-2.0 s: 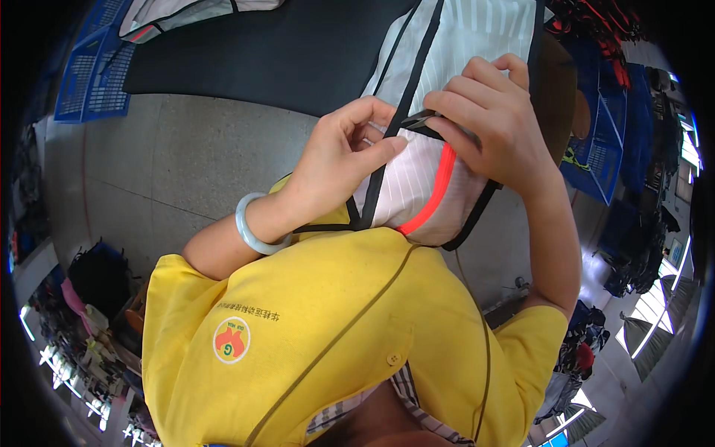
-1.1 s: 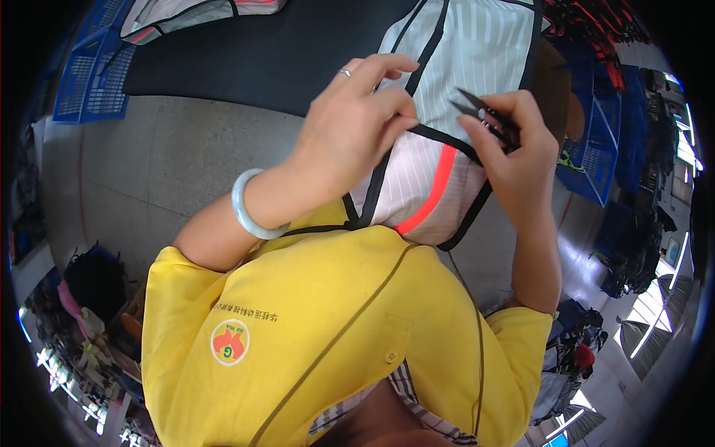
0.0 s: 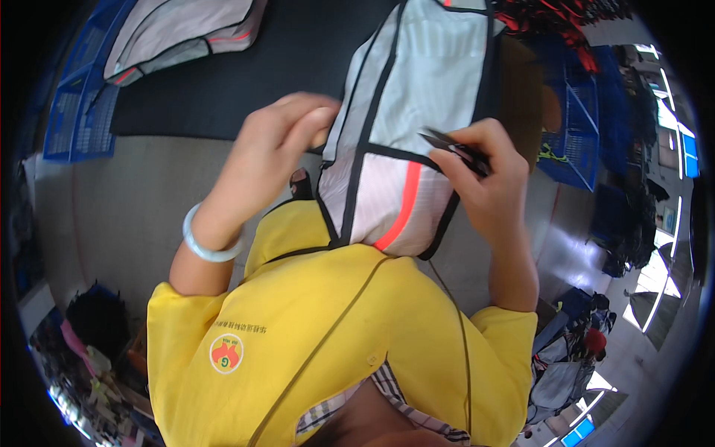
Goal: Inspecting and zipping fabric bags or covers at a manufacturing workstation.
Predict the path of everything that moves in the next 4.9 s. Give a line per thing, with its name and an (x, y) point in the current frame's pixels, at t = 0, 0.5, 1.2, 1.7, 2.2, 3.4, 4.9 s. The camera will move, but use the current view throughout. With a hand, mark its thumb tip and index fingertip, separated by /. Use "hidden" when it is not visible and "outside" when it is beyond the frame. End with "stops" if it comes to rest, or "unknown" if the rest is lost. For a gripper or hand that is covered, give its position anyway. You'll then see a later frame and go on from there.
pink and grey fabric bag with black trim: (413, 123) (415, 110) (422, 123) (413, 120) (285, 84) (438, 35) (445, 81)
black thread snips: (458, 150) (485, 219) (512, 71) (533, 81) hidden hidden hidden
left hand: (328, 121)/(319, 139) (368, 178)/(351, 177) (375, 180)/(363, 177) (360, 164)/(338, 173) (185, 89)/(205, 100) (269, 12)/outside (421, 119)/(417, 102)
right hand: (434, 159)/(452, 146) (492, 216)/(487, 220) (504, 72)/(523, 71) (533, 87)/(548, 92) (443, 144)/(438, 140) (520, 51)/(513, 48) (490, 137)/(477, 130)

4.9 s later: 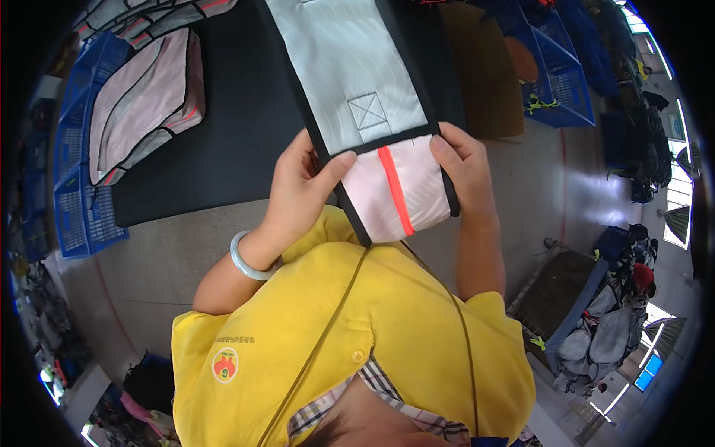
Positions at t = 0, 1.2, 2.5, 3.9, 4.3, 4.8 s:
pink and grey fabric bag with black trim: (363, 101) (314, 104) (267, 96) (347, 111) stops
black thread snips: hidden (476, 175) (358, 94) (415, 146) (413, 150) (419, 151)
left hand: (351, 152)/(344, 134) (342, 129)/(340, 124) (280, 136)/(273, 118) (336, 154)/(327, 131) stops
right hand: (431, 137)/(418, 134) (481, 169)/(481, 164) (332, 140)/(348, 129) (424, 156)/(437, 143) (421, 159)/(434, 146) (427, 160)/(439, 146)

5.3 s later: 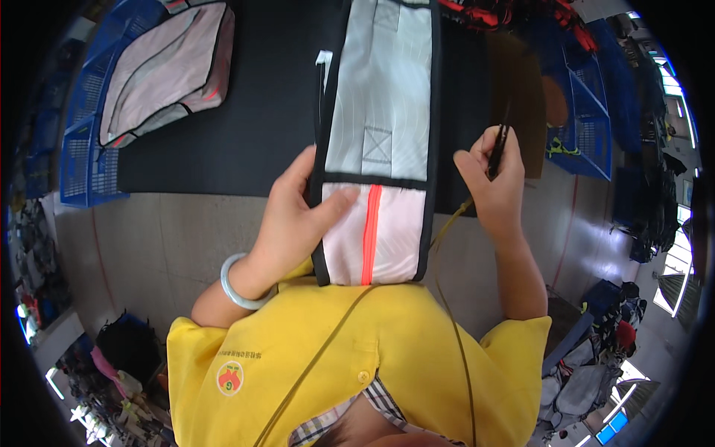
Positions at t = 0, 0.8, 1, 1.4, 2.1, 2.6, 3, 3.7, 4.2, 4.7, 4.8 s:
pink and grey fabric bag with black trim: (377, 129) (382, 113) (388, 113) (379, 120) (339, 116) (267, 156) (261, 149) (241, 144) (253, 156) stops
black thread snips: (498, 145) (427, 5) (437, 10) (444, 26) (458, 61) (401, 132) (370, 94) (369, 90) (369, 87) (366, 96) (363, 92)
left hand: (353, 191)/(348, 161) (358, 201)/(353, 170) (361, 203)/(356, 171) (359, 188)/(346, 180) (293, 221)/(289, 215) (250, 68)/(256, 32) (274, 76)/(285, 18) (259, 80)/(274, 18) (265, 79)/(262, 60) (267, 69)/(263, 62) (268, 69)/(264, 60)
right hand: (466, 139)/(483, 155) (418, 17)/(423, 17) (426, 19)/(432, 21) (473, 37)/(471, 40) (410, 61)/(414, 69) (323, 127)/(331, 139) (317, 94)/(338, 85) (335, 63)/(333, 86) (317, 85)/(340, 75) (322, 96)/(343, 85) (319, 93)/(340, 83)

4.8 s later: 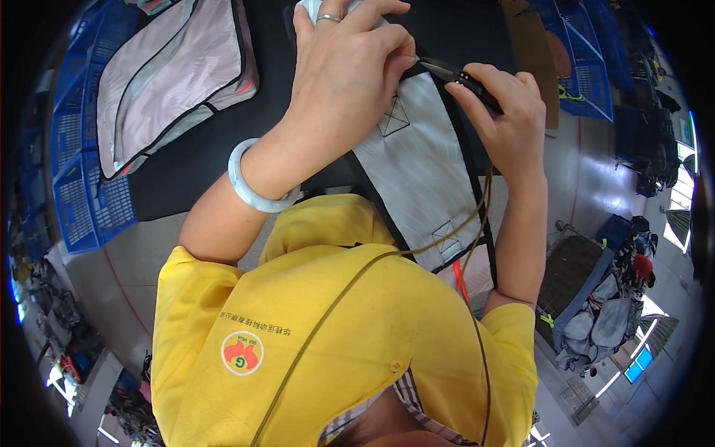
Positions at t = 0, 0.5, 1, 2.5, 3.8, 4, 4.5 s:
pink and grey fabric bag with black trim: (416, 156) (169, 61) stops
black thread snips: (458, 78) (471, 85) (488, 58) (398, 241) (370, 184) stops
pink and grey fabric bag with white label: hidden hidden hidden hidden (428, 395) (423, 381) (424, 365)
left hand: (404, 57)/(406, 48) (360, 41)/(358, 32) (301, 124)/(315, 137) (308, 138)/(302, 140) (459, 376)/(461, 372) (449, 390)/(452, 389) (451, 387)/(451, 386)
right hand: (452, 87)/(469, 77) (461, 90)/(476, 82) (471, 62)/(482, 58) (388, 237)/(388, 238) (410, 397)/(409, 394) (403, 379)/(399, 377) (407, 363)/(403, 358)

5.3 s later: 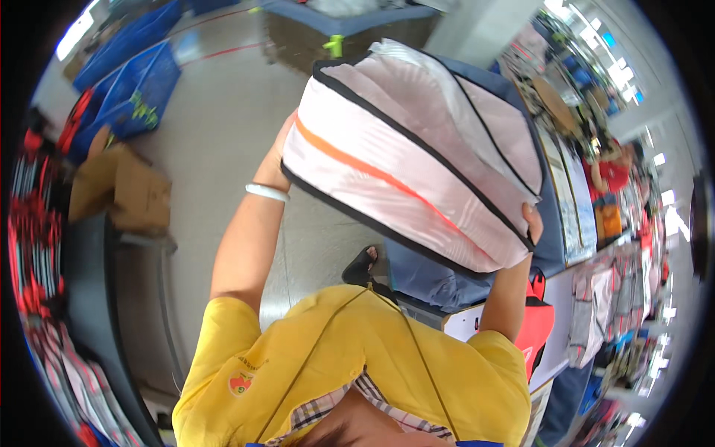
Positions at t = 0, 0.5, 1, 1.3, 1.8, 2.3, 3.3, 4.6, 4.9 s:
black thread snips: (279, 258) (279, 258) (279, 258) (279, 258) (279, 258) (244, 264) (29, 289) hidden hidden
pink and grey fabric bag with white label: (413, 162) (154, 248) (74, 297) (72, 280) (48, 326) (48, 318) (49, 300) (51, 294) (52, 293)
left hand: (308, 98)/(339, 100) (132, 294)/(133, 283) (83, 343)/(75, 336) (61, 351)/(50, 358) (50, 324)/(45, 328) (54, 321)/(41, 315) (50, 305)/(35, 296) stops
right hand: (525, 205)/(502, 177) (223, 249)/(218, 250) (103, 277)/(101, 280) (78, 265)/(75, 265) (81, 295)/(84, 290) (151, 311)/(151, 304) unknown

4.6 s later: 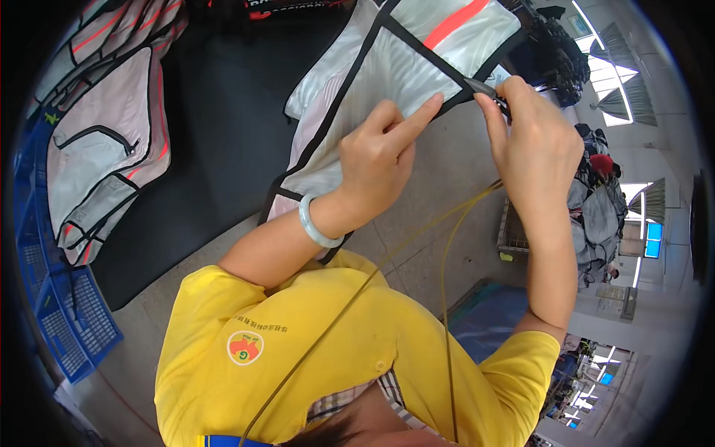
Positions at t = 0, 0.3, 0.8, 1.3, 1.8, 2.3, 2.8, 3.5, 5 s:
black thread snips: (489, 94) (487, 98) (496, 80) (492, 90) (446, 86) (447, 97) (370, 87) (420, 137) (405, 176)
pink and grey fabric bag with white label: (380, 101) (382, 107) (380, 95) (353, 106) (332, 107) (323, 110) (322, 96) (332, 133) (341, 160)
left hand: (400, 132)/(439, 99) (401, 134)/(440, 102) (404, 131)/(434, 103) (412, 76)/(411, 66) (392, 65)/(387, 63) (379, 73)/(376, 74) (342, 162)/(338, 171) (300, 150)/(297, 145) (305, 219)/(299, 169)
right hand: (484, 101)/(509, 103) (489, 103)/(512, 102) (474, 76)/(474, 98) (439, 69)/(432, 77) (439, 93)/(460, 75) (423, 95)/(449, 83) (367, 73)/(375, 82) (386, 122)/(384, 110) (393, 169)/(392, 143)

